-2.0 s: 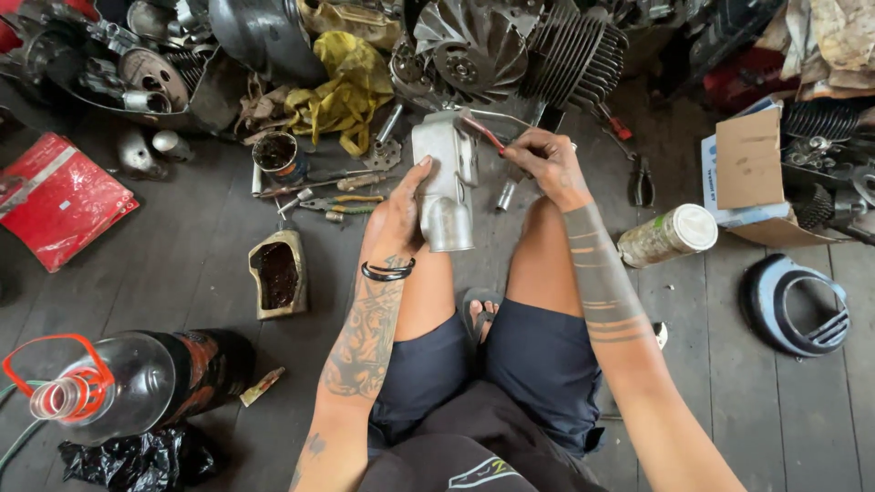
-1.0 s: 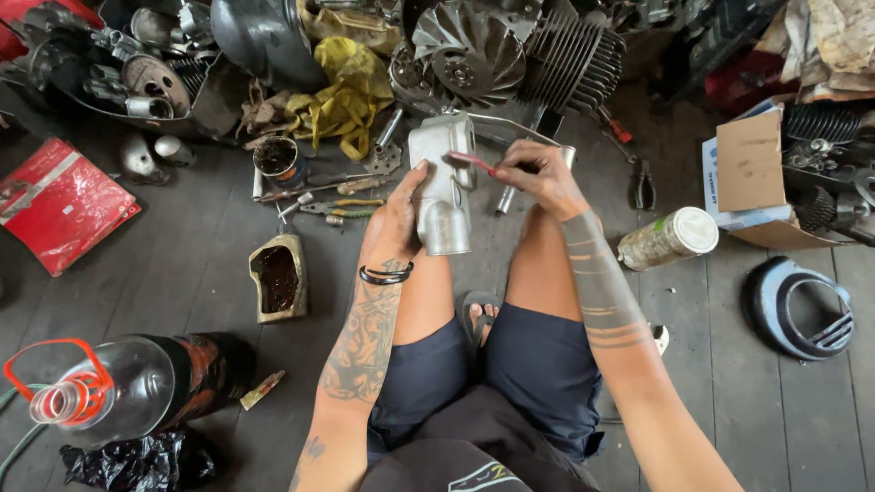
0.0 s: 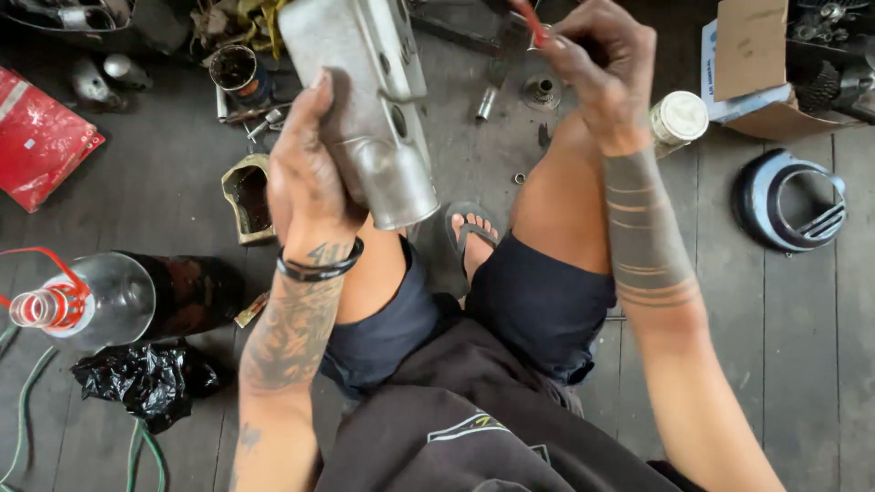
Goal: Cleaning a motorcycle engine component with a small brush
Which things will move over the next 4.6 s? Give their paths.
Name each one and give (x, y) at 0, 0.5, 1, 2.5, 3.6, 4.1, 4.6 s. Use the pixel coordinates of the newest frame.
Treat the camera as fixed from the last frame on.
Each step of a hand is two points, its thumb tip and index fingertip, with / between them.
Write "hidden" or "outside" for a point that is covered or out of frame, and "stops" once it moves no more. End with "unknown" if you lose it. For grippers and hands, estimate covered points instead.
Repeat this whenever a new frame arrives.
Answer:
silver aluminium engine housing: (362, 96) (426, 57) outside outside (374, 8) (375, 64) (374, 72)
red toothbrush: (530, 21) (552, 27) outside outside (448, 13) (417, 26) (412, 33)
left hand: (315, 95)/(338, 81) outside outside outside outside (308, 36)/(325, 9) (311, 34)/(336, 9)
right hand: (542, 53)/(543, 49) (601, 34)/(617, 4) outside outside (484, 2)/outside (454, 14)/(451, 1) (447, 11)/outside

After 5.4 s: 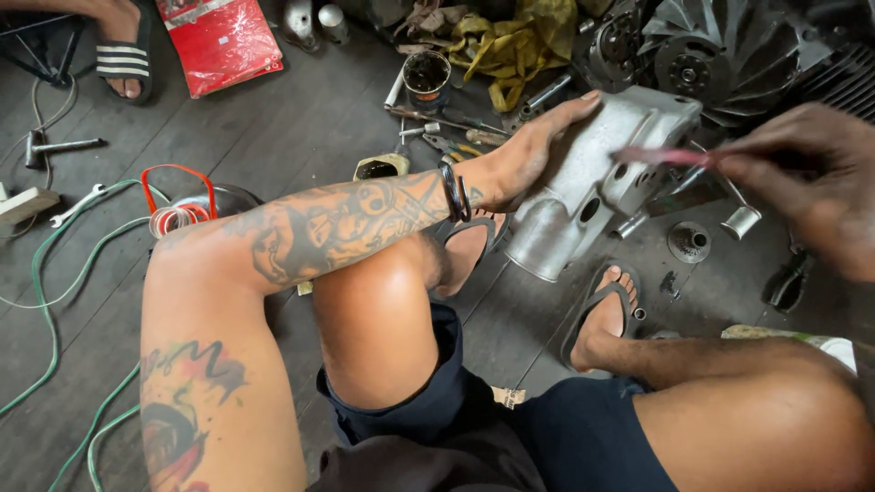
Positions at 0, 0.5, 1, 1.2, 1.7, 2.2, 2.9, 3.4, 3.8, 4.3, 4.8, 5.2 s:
silver aluminium engine housing: (596, 178) (600, 179) (597, 179) (598, 177) (596, 176) (597, 171) (595, 171) (589, 180) (584, 169) (576, 169) (573, 164) (593, 152)
red toothbrush: (684, 157) (694, 143) (671, 164) (673, 164) (678, 150) (672, 154) (684, 139) (679, 165) (672, 157) (664, 157) (647, 190) (668, 180)
left hand: (577, 114)/(604, 98) (566, 135)/(601, 102) (551, 140)/(600, 105) (566, 129)/(600, 104) (558, 136)/(593, 103) (571, 121)/(599, 93) (563, 126)/(597, 96) (566, 109)/(590, 98) (555, 100)/(577, 92) (547, 101)/(569, 89) (538, 110)/(562, 90) (547, 103)/(570, 75)
right hand: (725, 170)/(725, 158) (732, 161)/(736, 148) (723, 172)/(730, 157) (723, 175)/(726, 160) (725, 172)/(724, 161) (722, 167)/(723, 155) (728, 164)/(730, 155) (721, 177)/(720, 162) (714, 176)/(706, 164) (705, 177)/(700, 165) (695, 195)/(693, 183) (712, 196)/(713, 183)

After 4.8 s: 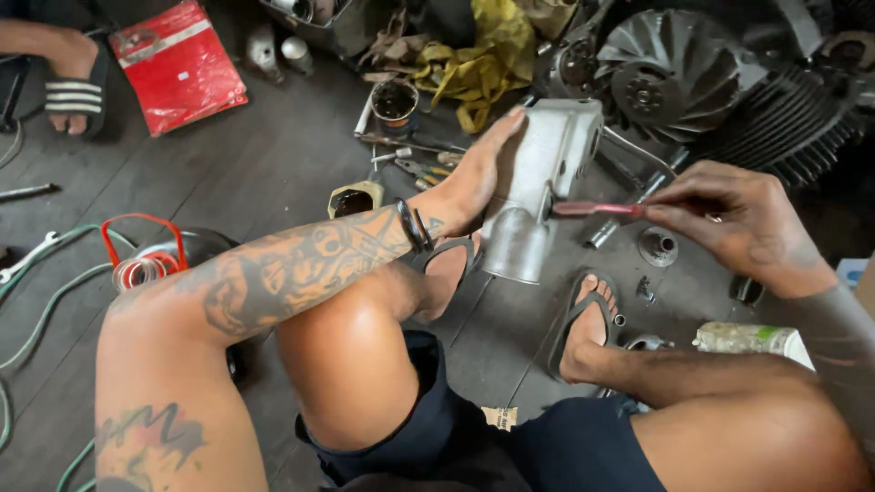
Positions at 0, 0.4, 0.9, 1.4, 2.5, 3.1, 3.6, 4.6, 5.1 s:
silver aluminium engine housing: (543, 184) (561, 172) (551, 148) (589, 152) (572, 141) (602, 205) (577, 213) (553, 195) (543, 185)
red toothbrush: (614, 209) (632, 199) (619, 229) (721, 210) hidden (700, 317) (702, 279) (602, 246) (634, 233)
left hand: (507, 135)/(528, 114) (514, 127)/(535, 100) (497, 96)/(516, 72) (544, 81)/(585, 88) (530, 105)/(567, 65) (550, 160)/(584, 141) (537, 163)/(556, 159) (501, 150)/(523, 150) (500, 139)/(526, 135)
right hand: (658, 213)/(655, 202) (674, 214)/(674, 201) (673, 238)/(668, 226) (762, 251)/(763, 241) (844, 349)/(846, 330) (783, 326)/(796, 313) (740, 303)/(750, 295) (637, 252)/(641, 252) (661, 253)/(663, 255)

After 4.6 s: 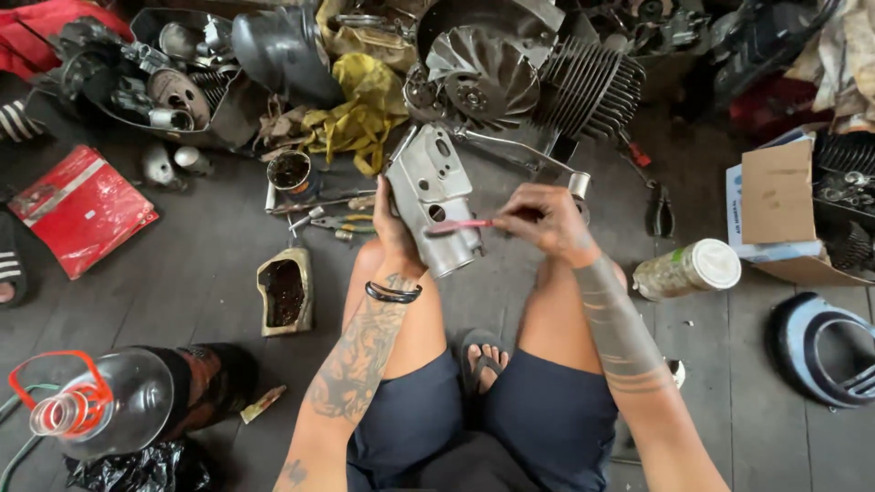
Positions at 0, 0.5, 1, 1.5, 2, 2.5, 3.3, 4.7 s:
silver aluminium engine housing: (435, 198) (422, 193) (429, 197) (429, 199) (430, 199) (442, 211) (452, 219) (446, 219)
red toothbrush: (472, 224) (491, 205) (486, 201) (477, 201) (470, 218) (475, 227) (498, 209) (482, 226)
left hand: (374, 176)/(398, 171) (367, 168)/(394, 158) (372, 169)/(391, 164) (370, 169)/(404, 168) (367, 174)/(395, 170) (386, 181)/(416, 179) (400, 187)/(436, 189) (391, 188)/(438, 190)
right hand: (498, 219)/(503, 218) (515, 213)/(520, 215) (509, 216)/(512, 218) (501, 212)/(505, 214) (498, 217)/(502, 218) (497, 225)/(505, 223) (514, 202)/(524, 200) (495, 213)/(512, 215)

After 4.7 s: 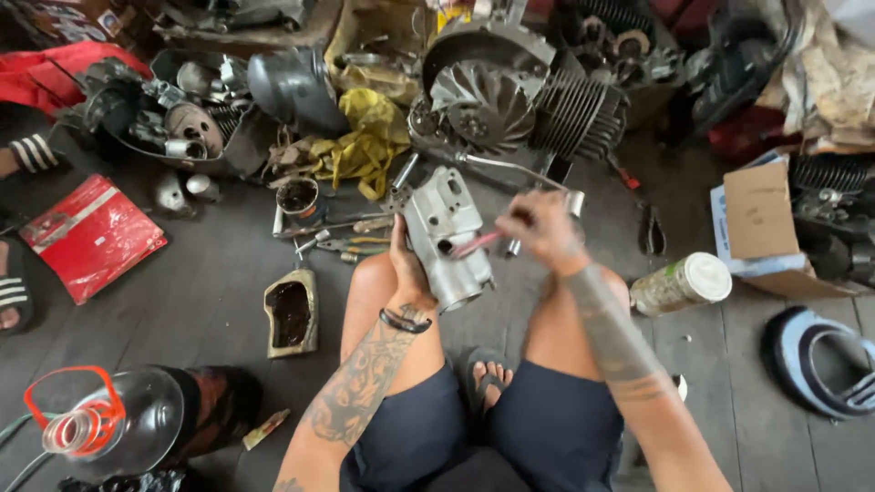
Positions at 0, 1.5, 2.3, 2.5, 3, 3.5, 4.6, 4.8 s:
red toothbrush: (483, 241) (495, 223) (472, 265) (490, 221) (477, 247) (488, 231) (470, 245) (485, 217)
left hand: (395, 209)/(439, 209) (396, 215)/(421, 210) (392, 217)/(418, 213) (400, 201)/(445, 200) (393, 217)/(420, 213) (394, 213)/(422, 208) (384, 213)/(409, 207) (388, 207)/(420, 202)
right hand: (495, 228)/(511, 230) (510, 216)/(527, 224) (488, 236)/(508, 246) (504, 210)/(526, 225) (494, 224)/(518, 236) (504, 212)/(523, 223) (490, 230)/(514, 243) (505, 214)/(526, 231)

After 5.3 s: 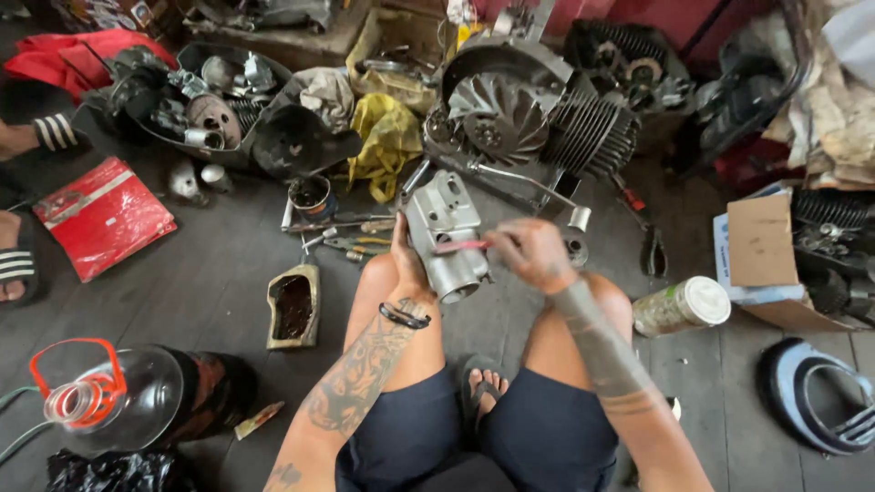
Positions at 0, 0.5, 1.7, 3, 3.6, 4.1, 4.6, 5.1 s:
red toothbrush: (469, 245) (493, 218) (478, 258) (475, 246) (499, 225) (490, 233) (504, 226) (508, 205)
left hand: (397, 208)/(423, 205) (398, 205)/(425, 201) (392, 207)/(431, 206) (410, 200)/(441, 203) stops
right hand: (491, 233)/(511, 252) (516, 216)/(522, 233) (499, 221)/(508, 236) (508, 201)/(523, 220) (531, 189)/(542, 218) (523, 190)/(539, 219) (528, 191)/(542, 223) (533, 186)/(545, 214)

